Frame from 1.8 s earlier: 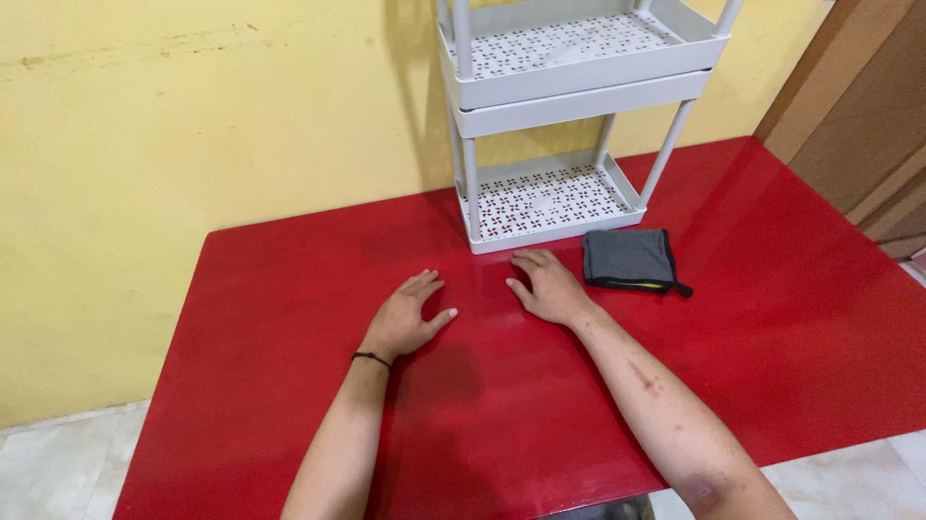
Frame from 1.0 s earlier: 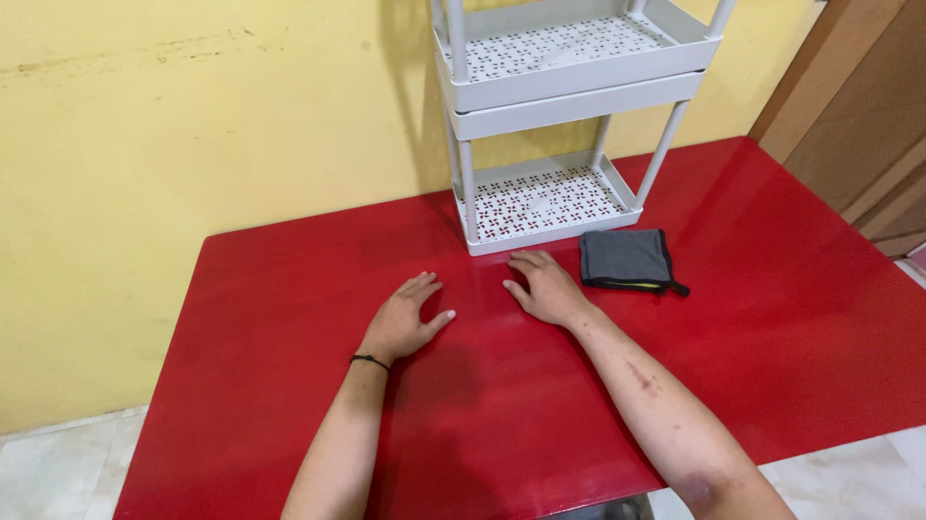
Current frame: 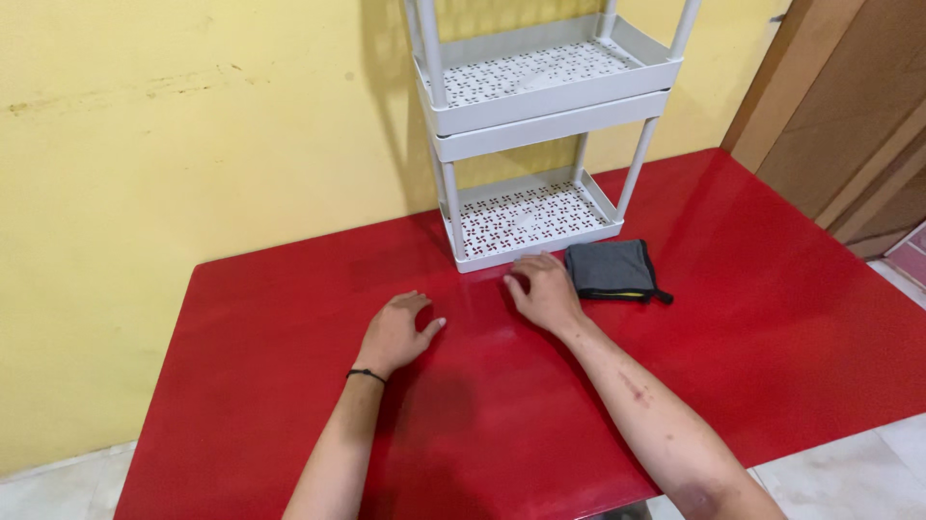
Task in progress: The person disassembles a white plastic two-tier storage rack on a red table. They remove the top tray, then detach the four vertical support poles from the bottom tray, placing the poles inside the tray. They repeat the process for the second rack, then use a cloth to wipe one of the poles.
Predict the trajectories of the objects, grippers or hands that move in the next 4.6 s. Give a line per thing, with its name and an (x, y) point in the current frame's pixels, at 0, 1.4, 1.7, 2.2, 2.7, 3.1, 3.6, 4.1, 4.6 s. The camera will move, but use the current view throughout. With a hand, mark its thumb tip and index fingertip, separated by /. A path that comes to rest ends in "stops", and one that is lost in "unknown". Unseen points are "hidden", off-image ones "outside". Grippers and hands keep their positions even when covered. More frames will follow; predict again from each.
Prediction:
white perforated plastic tray: hidden outside outside outside (197, 8) (238, 160) (268, 214) (278, 227) (294, 231)
white perforated plastic tray: (538, 78) (534, 126) (538, 112) (442, 113) (329, 233) (321, 298) (333, 329) (334, 333) (348, 336)
white plastic pole: (609, 17) outside outside outside (389, 90) (365, 203) (374, 244) (378, 257) (391, 260)
white plastic pole: (414, 29) hidden hidden hidden (152, 193) hidden hidden hidden hidden
white plastic pole: (431, 51) (411, 87) (400, 58) (238, 62) (124, 282) hidden hidden hidden (212, 377)
white plastic pole: (683, 27) outside outside outside (459, 131) (419, 226) (417, 256) (420, 271) (432, 281)
left hand: (441, 322)/(426, 304) outside outside outside (2, 134)/outside (122, 258)/(36, 236) (180, 287)/(111, 277) (196, 303)/(129, 292) (268, 273)/(216, 250)
right hand: (510, 281)/(513, 273) outside outside outside (478, 60)/outside (436, 181)/(441, 135) (429, 221)/(431, 183) (423, 236)/(434, 206) (418, 228)/(406, 236)

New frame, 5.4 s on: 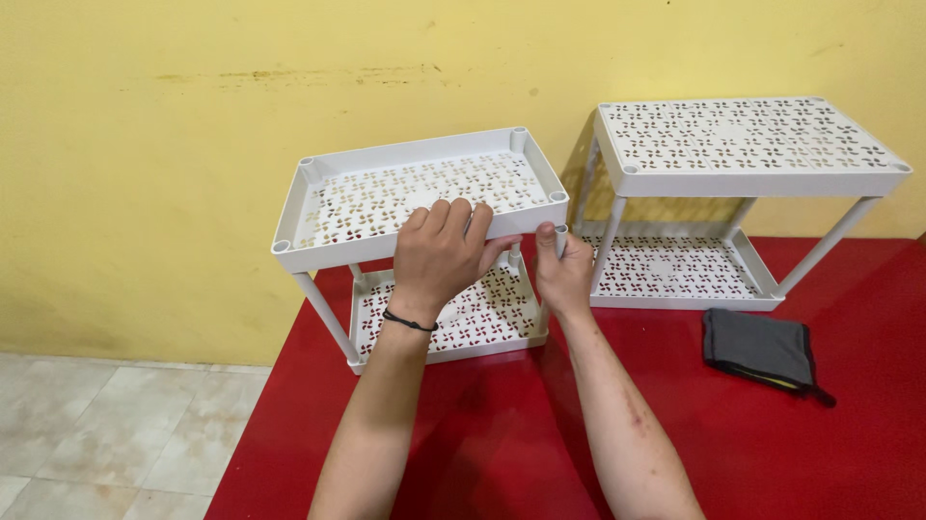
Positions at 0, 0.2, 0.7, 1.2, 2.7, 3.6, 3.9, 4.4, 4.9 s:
white perforated plastic tray: (451, 309) (451, 312) (425, 315) (416, 315) (427, 319) (421, 315) (436, 312) (442, 316) (445, 316)
white plastic pole: (515, 248) (511, 248) (471, 240) hidden hidden (285, 277) (334, 334) (333, 342) (362, 368)
white plastic pole: (356, 274) (354, 278) (331, 277) (295, 276) (378, 345) (499, 317) (547, 288) (551, 295) (550, 264)
white plastic pole: (326, 313) (327, 314) (337, 332) (402, 345) (504, 315) (513, 270) (516, 257) (518, 259) (488, 241)
white plastic pole: (553, 279) (555, 279) (524, 266) (496, 221) hidden hidden hidden hidden hidden
left hand: (518, 235)/(476, 220) (483, 240)/(440, 202) (331, 285)/(310, 256) (389, 341)/(386, 263) (381, 241)/(361, 272) (433, 252)/(407, 217) (399, 249)/(335, 216) (399, 261)/(321, 254) (424, 271)/(346, 239)
right hand: (546, 228)/(542, 262) (557, 226)/(550, 261) (541, 190)/(520, 213) (421, 290)/(462, 233) (521, 249)/(509, 282) (504, 259)/(483, 259) (573, 238)/(539, 241) (578, 236)/(555, 260) (557, 213)/(577, 185)

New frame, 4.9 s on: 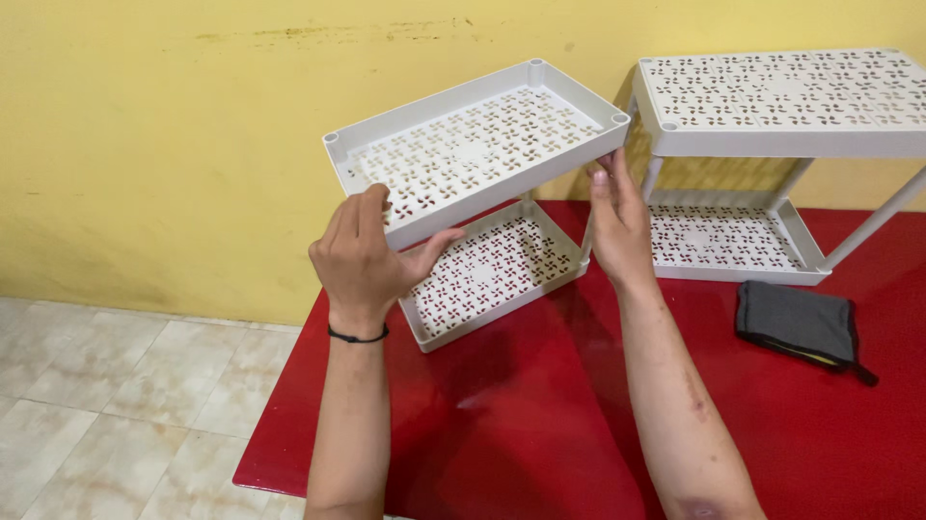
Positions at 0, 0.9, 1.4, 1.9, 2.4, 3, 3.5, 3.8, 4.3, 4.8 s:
white perforated plastic tray: (472, 153) (511, 160) (478, 144) (477, 141) (479, 141) (538, 128) (467, 101) (404, 170) (427, 239) (426, 234)
white perforated plastic tray: (485, 273) (509, 300) (491, 273) (488, 272) (493, 277) (540, 280) stops
white plastic pole: (409, 315) (545, 313) (546, 284) (538, 290) (547, 298) (609, 294) stops
white plastic pole: (590, 224) (599, 164) hidden hidden hidden hidden (594, 145) stops
white plastic pole: (525, 202) hidden hidden hidden hidden hidden hidden (500, 138) stops
white plastic pole: hidden (424, 307) (427, 301) (419, 296) (420, 293) (469, 263) stops
left hand: (462, 231)/(385, 197) (474, 245)/(400, 193) (485, 226)/(400, 204) (466, 220)/(385, 187) (470, 218)/(393, 191) (531, 225)/(455, 187) (447, 216)/(372, 184) (386, 243)/(331, 233) (423, 293)/(382, 270) (416, 295)/(372, 252)
right hand: (598, 173)/(619, 145) (583, 188)/(582, 163) (551, 211)/(550, 170) (535, 218)/(557, 176) (546, 209)/(564, 165) (623, 197)/(626, 161) (547, 179)/(569, 137) (455, 236)/(467, 207) (467, 278)/(473, 274) (456, 282)/(480, 264)

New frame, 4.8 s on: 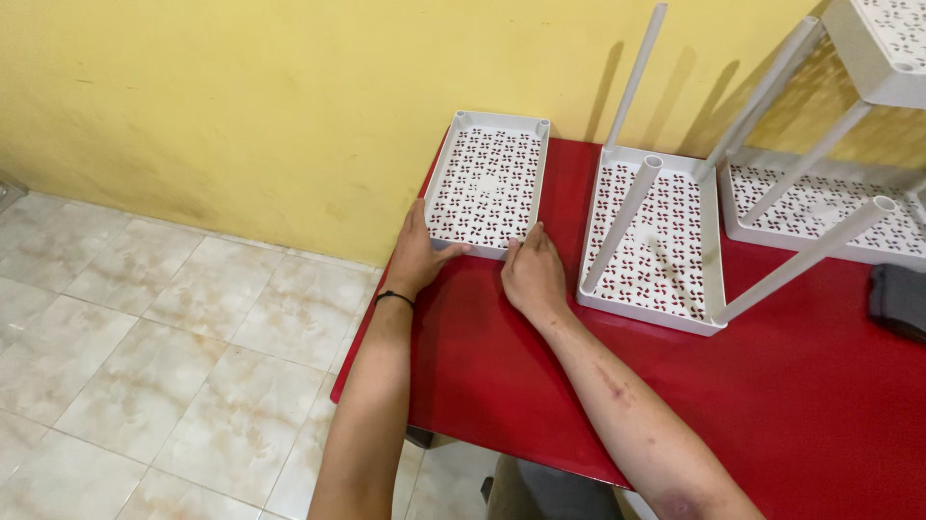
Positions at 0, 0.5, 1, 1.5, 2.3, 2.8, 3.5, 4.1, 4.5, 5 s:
white perforated plastic tray: (486, 185) (484, 187) (458, 180) stops
white perforated plastic tray: (653, 238) (653, 238) (645, 228) (628, 220) (630, 216) (623, 221) (607, 230) (597, 239) (601, 239) (607, 241)
white plastic pole: (800, 261) (800, 261) (765, 244) (723, 241) (753, 225) (675, 202) (631, 257) (622, 273) (620, 281) (618, 289)
white plastic pole: (621, 227) (621, 227) (621, 227) (621, 227) (621, 227) (621, 227) (621, 227) (621, 227) (533, 214) (503, 211)
left hand: (468, 250)/(425, 198) (486, 250)/(443, 194) (642, 274)/(630, 253) (652, 284)/(630, 231) (663, 280)/(633, 229) (616, 239)/(599, 224) (610, 234)/(574, 218) (625, 257)/(602, 222) (627, 260)/(607, 223) (629, 272)/(613, 232)
right hand: (514, 241)/(540, 225) (528, 273)/(540, 244) (754, 217)/(726, 219) (734, 218)/(692, 251) (785, 197)/(725, 233) (676, 165)/(691, 136) (629, 227)/(645, 210) (661, 144)/(699, 127) (679, 118)/(685, 121) (698, 122)/(686, 153)

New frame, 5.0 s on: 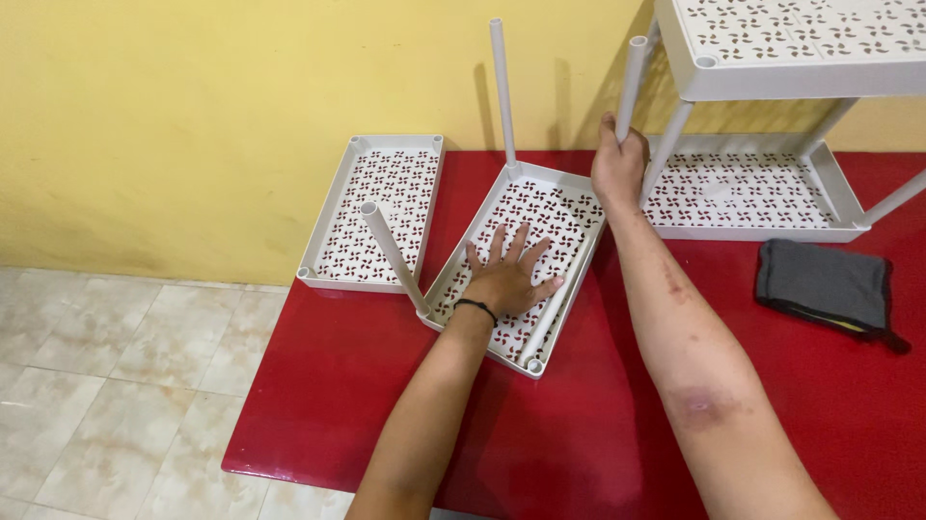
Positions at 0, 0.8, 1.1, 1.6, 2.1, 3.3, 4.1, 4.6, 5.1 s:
white perforated plastic tray: (521, 264) (513, 266) (511, 264) (509, 262) (510, 261) (508, 264) (511, 264) (513, 268) (516, 300)
white plastic pole: (558, 299) (558, 300) (555, 293) (555, 293) (555, 293) (555, 293) (555, 293) (548, 304) (544, 348)
white plastic pole: (625, 113) (624, 121) (614, 114) (609, 108) (611, 107) (613, 162) (534, 248) (536, 296) (533, 329)
white plastic pole: (503, 92) (505, 101) (500, 98) (500, 98) (500, 98) (500, 98) (500, 98) (518, 103) (605, 139)
white plastic pole: (396, 260) (396, 267) (395, 266) (395, 266) (395, 266) (395, 266) (395, 266) (388, 256) (372, 240)
left hand: (564, 282)/(547, 241) (562, 283)/(541, 243) (559, 275)/(537, 237) (558, 273)/(537, 236) (557, 273)/(535, 236) (558, 278)/(537, 240) (530, 272)/(522, 243) (519, 283)/(525, 253) (515, 325)/(526, 292)
right hand: (608, 119)/(604, 150) (597, 162)/(610, 157) (592, 173)/(597, 161) (585, 167)/(597, 160) (588, 172)/(593, 156) (571, 178)/(591, 174) (578, 224)/(553, 216) (568, 208)/(556, 183) (594, 228)/(597, 215)

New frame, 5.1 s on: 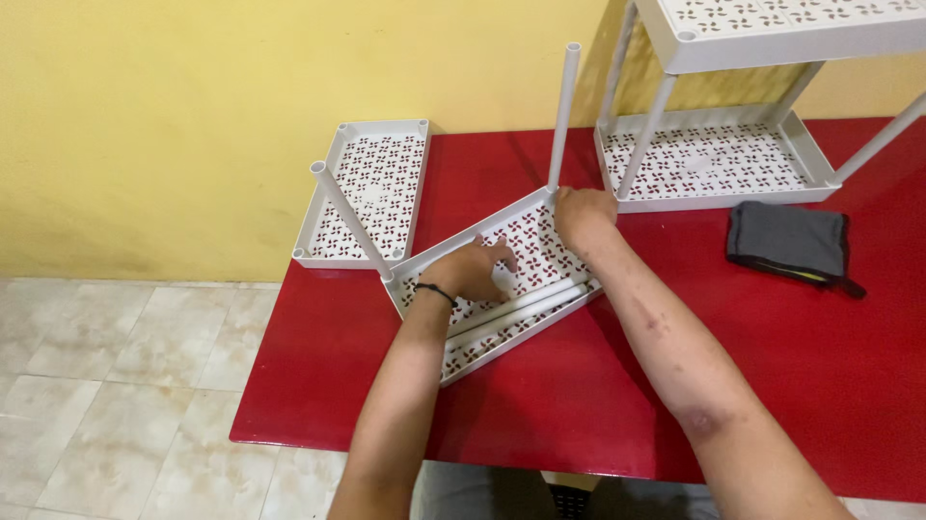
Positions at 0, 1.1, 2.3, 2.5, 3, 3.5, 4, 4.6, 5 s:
white perforated plastic tray: (495, 282) (522, 305) (527, 304) (522, 306) (532, 314) (559, 342) (547, 343) stops
white plastic pole: (518, 319) (503, 346) (503, 346) (503, 346) (504, 357) (510, 364) stops
white plastic pole: (509, 306) (507, 336) (507, 336) (507, 336) (509, 344) (533, 353) (542, 352) stops
white plastic pole: (563, 117) (649, 181) (533, 263) (505, 322) (516, 340) (546, 346) stops
white plastic pole: (352, 221) (393, 194) (393, 194) (393, 194) (410, 187) (530, 156) stops
left hand: (493, 304)/(504, 273) (579, 300)/(560, 225) (452, 220)/(454, 215) (490, 257)/(478, 237) (456, 290)/(481, 249) (475, 256)/(486, 238) (517, 271)/(488, 242) (515, 272)/(487, 224) (514, 275)/(487, 223)
right hand: (567, 211)/(571, 200) (597, 226)/(619, 221) (587, 268)/(571, 245) (575, 310)/(549, 292) (624, 274)/(606, 257) (551, 275)/(565, 246) (513, 215)/(536, 210) (522, 209)/(523, 186) (521, 213)/(528, 200)

